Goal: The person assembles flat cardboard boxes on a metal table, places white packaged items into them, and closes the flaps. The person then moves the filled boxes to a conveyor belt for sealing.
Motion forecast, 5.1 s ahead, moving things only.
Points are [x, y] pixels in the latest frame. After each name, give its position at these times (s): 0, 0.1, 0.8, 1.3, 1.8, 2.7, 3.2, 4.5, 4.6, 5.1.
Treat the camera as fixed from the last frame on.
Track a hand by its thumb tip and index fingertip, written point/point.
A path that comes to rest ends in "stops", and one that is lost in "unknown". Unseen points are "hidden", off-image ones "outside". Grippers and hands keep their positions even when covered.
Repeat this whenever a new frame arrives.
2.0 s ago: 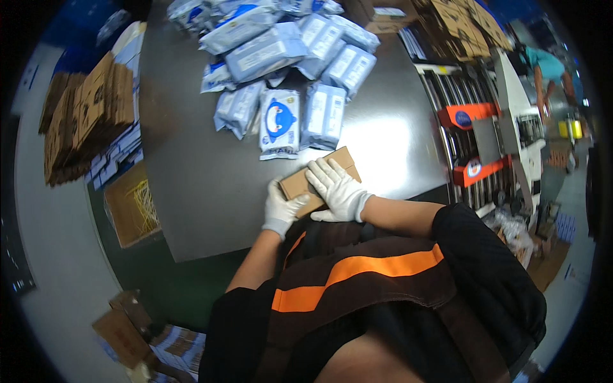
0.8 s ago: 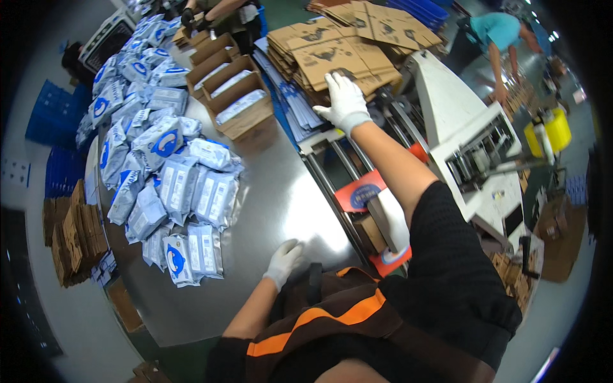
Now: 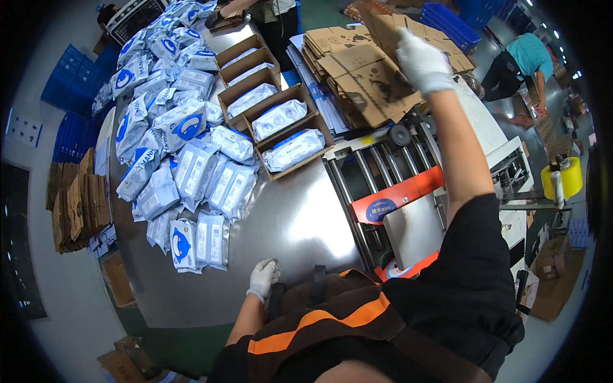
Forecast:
brown printed cardboard box: [388, 36] [406, 42] [298, 237] [267, 289] [245, 305] [205, 293] [209, 294] [157, 269] stops
brown printed cardboard box: [388, 36] [406, 42] [282, 215] [283, 231] [283, 231] [283, 231] [283, 231] [300, 235] [299, 236] [275, 293]
white and blue wipes pack: [185, 245] [185, 245] [185, 245] [185, 245] [185, 245] [188, 248] [200, 274] [151, 271] stops
left hand: [273, 263]/[274, 259] [273, 256]/[274, 252] [257, 260]/[246, 245] [235, 320]/[235, 312] [217, 311]/[204, 299] [166, 298]/[165, 291] [171, 300]/[169, 292] [269, 254]/[264, 244] [268, 252]/[264, 244] [245, 294]/[251, 290]
right hand: [404, 46]/[401, 34] [441, 54]/[438, 36] [340, 234]/[339, 221] [264, 274]/[275, 247] [230, 299]/[229, 295] [170, 250]/[181, 224] [192, 290]/[185, 254] [334, 245]/[344, 235] [335, 247]/[343, 237] [314, 263]/[329, 237]

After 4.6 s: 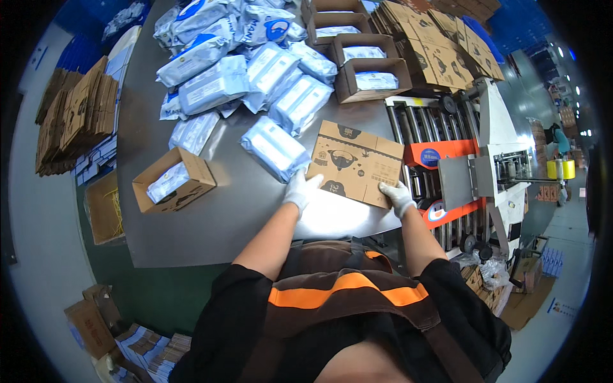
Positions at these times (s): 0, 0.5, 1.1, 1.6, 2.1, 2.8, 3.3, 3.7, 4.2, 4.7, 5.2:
brown printed cardboard box: [356, 164] [335, 214] [281, 227] [215, 247] [228, 257] [245, 224] [250, 229] [250, 223] [254, 234] [247, 228] [256, 240]
white and blue wipes pack: [275, 149] [275, 149] [275, 149] [275, 149] [275, 149] [261, 249] [258, 245] [252, 242] [250, 232] [245, 230] [236, 232]
left hand: [319, 176]/[308, 170] [300, 214]/[305, 211] [275, 221]/[258, 212] [188, 248]/[185, 238] [192, 244]/[197, 236] [222, 220]/[228, 214] [224, 222]/[229, 217] [222, 220]/[226, 216] [230, 247]/[217, 239] [224, 246]/[221, 244] [224, 247]/[220, 245]
right hand: [383, 184]/[386, 177] [373, 190]/[381, 172] [314, 226]/[304, 208] [220, 237]/[218, 226] [225, 225]/[219, 202] [273, 253]/[232, 231] [253, 260]/[242, 224] [250, 249]/[235, 228] [266, 244]/[257, 228] [261, 245]/[244, 211] [249, 246]/[238, 215]

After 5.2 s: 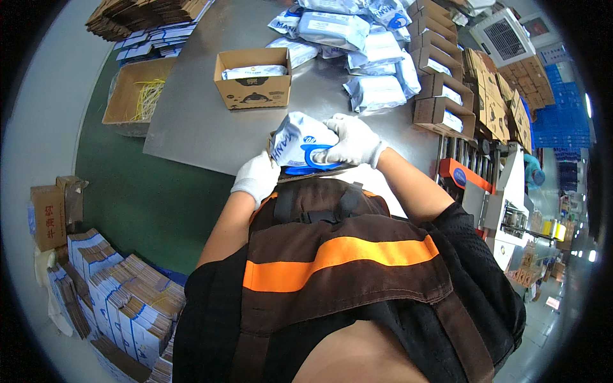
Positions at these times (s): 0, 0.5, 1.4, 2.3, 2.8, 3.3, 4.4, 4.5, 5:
brown printed cardboard box: [308, 167] [301, 155] [347, 153] [335, 151] [247, 126] [254, 125] [244, 122] stops
brown printed cardboard box: hidden hidden hidden hidden hidden hidden [403, 151] [400, 160] [392, 158]
white and blue wipes pack: [306, 144] [354, 120] [317, 129] [342, 147] [248, 123] [236, 125] [249, 118] stops
left hand: [274, 158]/[265, 158] [272, 155]/[259, 138] [292, 131]/[288, 110] [311, 147]/[309, 128] [213, 117]/[213, 111] [223, 104]/[205, 89] [373, 138]/[369, 126] [371, 161]/[371, 153] [379, 144]/[373, 137]
right hand: [319, 159]/[316, 130] [385, 106]/[358, 96] [335, 130]/[315, 124] [356, 170]/[360, 132] [326, 143]/[308, 105] unknown

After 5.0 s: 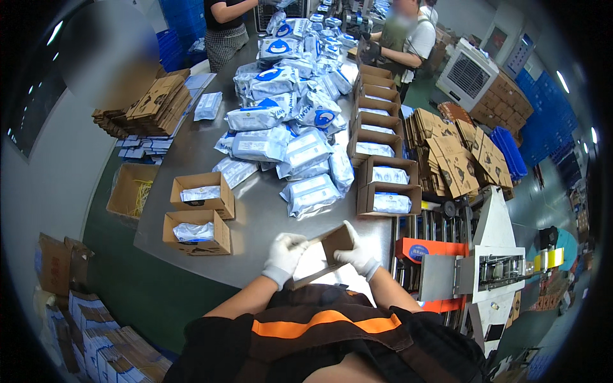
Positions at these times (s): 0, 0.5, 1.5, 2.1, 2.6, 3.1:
brown printed cardboard box: [321, 256] [310, 252] [290, 241] [284, 254] [302, 269] [325, 262]
white and blue wipes pack: [310, 195] [310, 195] [310, 195] [312, 215] [323, 239] [317, 265]
left hand: [305, 245]/[301, 239] [299, 253]/[288, 233] [255, 223]/[253, 217] [259, 233]/[260, 223] [288, 248]/[293, 232] [305, 255]/[304, 237]
right hand: [332, 257]/[343, 226] [326, 247]/[331, 212] [296, 269]/[286, 252] [316, 230]/[326, 199] [335, 267]/[338, 212] [329, 262]/[327, 256]

